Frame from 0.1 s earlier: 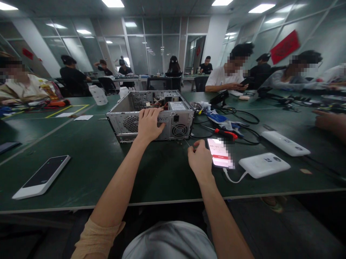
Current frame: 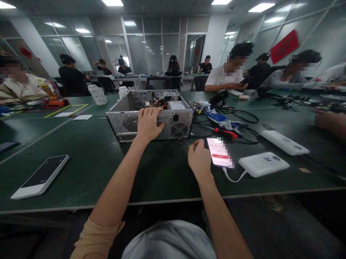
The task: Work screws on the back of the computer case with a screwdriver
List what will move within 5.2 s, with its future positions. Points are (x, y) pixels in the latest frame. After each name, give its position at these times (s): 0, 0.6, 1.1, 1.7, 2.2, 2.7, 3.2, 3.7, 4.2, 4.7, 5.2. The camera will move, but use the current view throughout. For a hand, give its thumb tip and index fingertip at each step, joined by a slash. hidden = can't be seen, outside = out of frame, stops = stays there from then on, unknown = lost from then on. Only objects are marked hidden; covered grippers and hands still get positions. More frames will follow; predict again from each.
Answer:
orange and black screwdriver: (192, 147) (190, 148) (189, 148) (187, 148) (187, 153) (187, 154) (187, 152) (188, 148) (185, 155) (188, 153) (188, 153)
right hand: (194, 146)/(194, 144) (190, 150)/(190, 147) (190, 149)/(191, 144) (188, 146)/(190, 144) (185, 146)/(187, 144) (185, 145)/(187, 145) (184, 146)/(188, 144) (186, 149)/(194, 142) (184, 145)/(188, 142) (188, 145)/(189, 144) (188, 145)/(189, 144)

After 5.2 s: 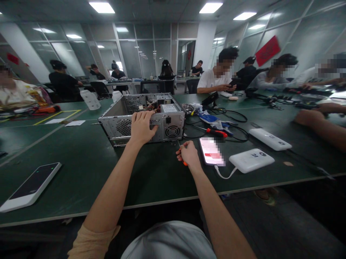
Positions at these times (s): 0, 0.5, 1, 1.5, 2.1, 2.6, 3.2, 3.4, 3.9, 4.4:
orange and black screwdriver: (182, 154) (182, 154) (183, 156) (185, 157) (184, 156) (183, 154) (181, 155) (180, 158) (175, 160) (175, 159)
left hand: (156, 125)/(155, 114) (157, 125)/(155, 114) (156, 125)/(155, 113) (167, 137)/(170, 133) (175, 146)/(175, 145) (174, 140)/(173, 143) (171, 137)/(170, 138) (164, 141)/(164, 140) (163, 148)/(163, 148) (161, 146)/(162, 146)
right hand: (181, 146)/(182, 145) (181, 147)/(182, 146) (182, 148)/(182, 147) (185, 156)/(184, 156) (184, 159)/(182, 155) (184, 156)/(182, 152) (181, 158)/(178, 154) (179, 160)/(174, 155) (174, 161)/(169, 158) (174, 161)/(169, 157)

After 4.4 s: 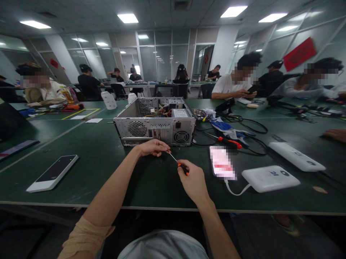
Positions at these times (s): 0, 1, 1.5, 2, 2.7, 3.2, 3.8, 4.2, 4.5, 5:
orange and black screwdriver: (181, 165) (181, 159) (183, 164) (189, 141) (183, 138) (182, 141) (178, 143) (178, 138) (181, 140) (179, 142)
small metal screw: (169, 152) (172, 146) (177, 138) (180, 126) (178, 126) (178, 125) (174, 122) stops
left hand: (168, 151)/(169, 150) (173, 144)/(174, 144) (176, 134)/(178, 136) (179, 124)/(182, 123) (176, 125)/(180, 122) (178, 126)/(182, 126) (181, 130)/(181, 130) (163, 116)/(162, 116) (164, 124)/(163, 117) (177, 127)/(178, 127)
right hand: (181, 168)/(175, 163) (179, 162)/(178, 157) (181, 155)/(182, 157) (187, 141)/(187, 139) (181, 137)/(182, 137) (178, 133)/(183, 135) (168, 143)/(180, 138) (175, 138)/(179, 137) (180, 135)/(181, 135) (177, 135)/(183, 131)

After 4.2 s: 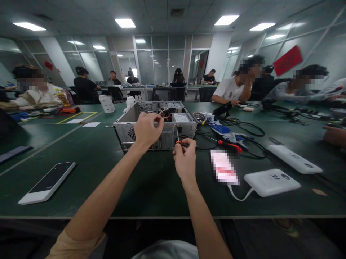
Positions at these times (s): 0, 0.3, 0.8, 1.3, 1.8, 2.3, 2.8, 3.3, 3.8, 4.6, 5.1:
orange and black screwdriver: (180, 142) (183, 145) (182, 147) (172, 145) (179, 134) (181, 135) (185, 138) (181, 137) (182, 139) (183, 136) (180, 141)
left hand: (164, 120)/(163, 120) (164, 129)/(163, 121) (178, 131)/(179, 131) (174, 131)/(177, 130) (173, 130)/(170, 120) (169, 134)/(168, 121) stops
right hand: (177, 143)/(181, 142) (182, 140)/(184, 140) (179, 139)/(185, 136) (169, 156)/(173, 142) (176, 142)/(176, 139) (175, 148)/(176, 147) (183, 144)/(176, 139) (178, 149)/(172, 146) (180, 149)/(171, 143) (184, 143)/(180, 138) (180, 150)/(175, 149)

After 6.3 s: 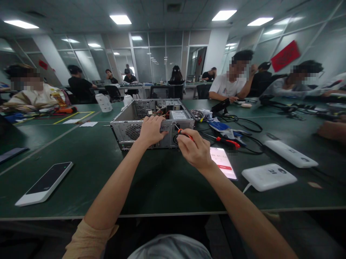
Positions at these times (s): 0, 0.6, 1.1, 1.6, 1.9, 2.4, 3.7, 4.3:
right hand: (181, 141)/(178, 138) (180, 141)/(175, 136) (180, 143)/(175, 136) (178, 145)/(176, 143) (179, 144)/(174, 140) (178, 144)/(174, 140) (178, 148)/(172, 140) (179, 140)/(181, 141)

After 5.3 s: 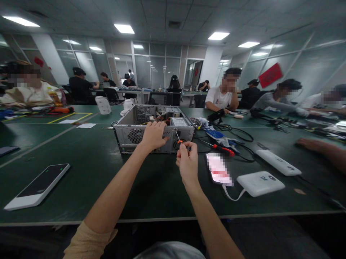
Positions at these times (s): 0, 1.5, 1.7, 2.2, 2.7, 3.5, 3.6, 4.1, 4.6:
orange and black screwdriver: hidden (177, 143) (178, 147) (178, 148) (178, 147) (181, 145) stops

